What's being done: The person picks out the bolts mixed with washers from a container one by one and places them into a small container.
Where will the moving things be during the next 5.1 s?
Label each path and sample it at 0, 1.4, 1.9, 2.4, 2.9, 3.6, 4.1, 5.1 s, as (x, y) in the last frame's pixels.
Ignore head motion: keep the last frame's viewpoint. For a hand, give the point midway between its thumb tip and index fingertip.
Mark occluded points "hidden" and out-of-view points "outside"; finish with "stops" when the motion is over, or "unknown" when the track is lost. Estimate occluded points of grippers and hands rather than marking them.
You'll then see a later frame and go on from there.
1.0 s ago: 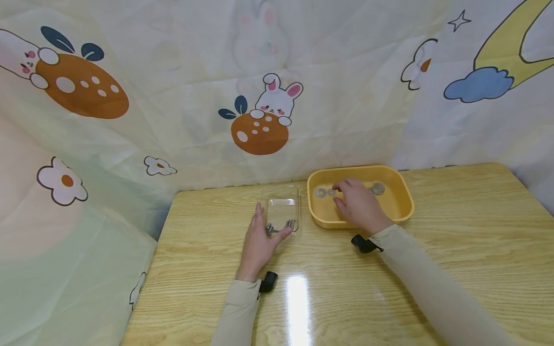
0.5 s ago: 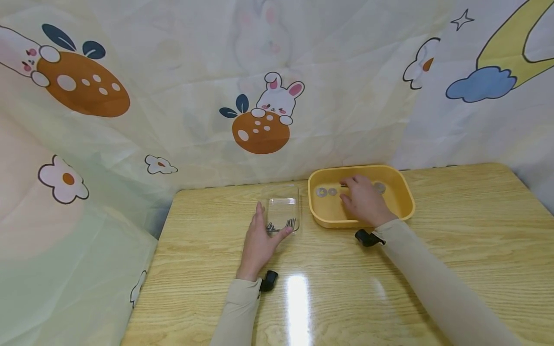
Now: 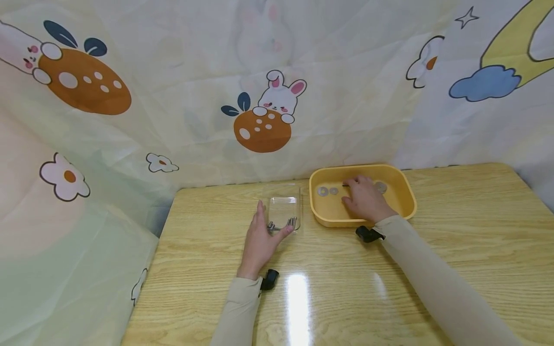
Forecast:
dark metal bolt: (345, 185) hidden hidden (351, 191) (349, 187) (340, 190) (331, 195) (308, 205)
right hand: (347, 190) (356, 196) (357, 196) (356, 194) (353, 189) (343, 192) (333, 196) (310, 206)

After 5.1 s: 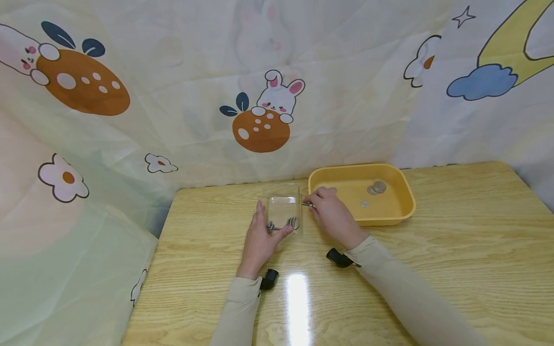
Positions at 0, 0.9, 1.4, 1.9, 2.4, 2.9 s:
dark metal bolt: (307, 205) (290, 212) (285, 216) (285, 218) (275, 213) (275, 213)
right hand: (309, 206) (292, 215) stops

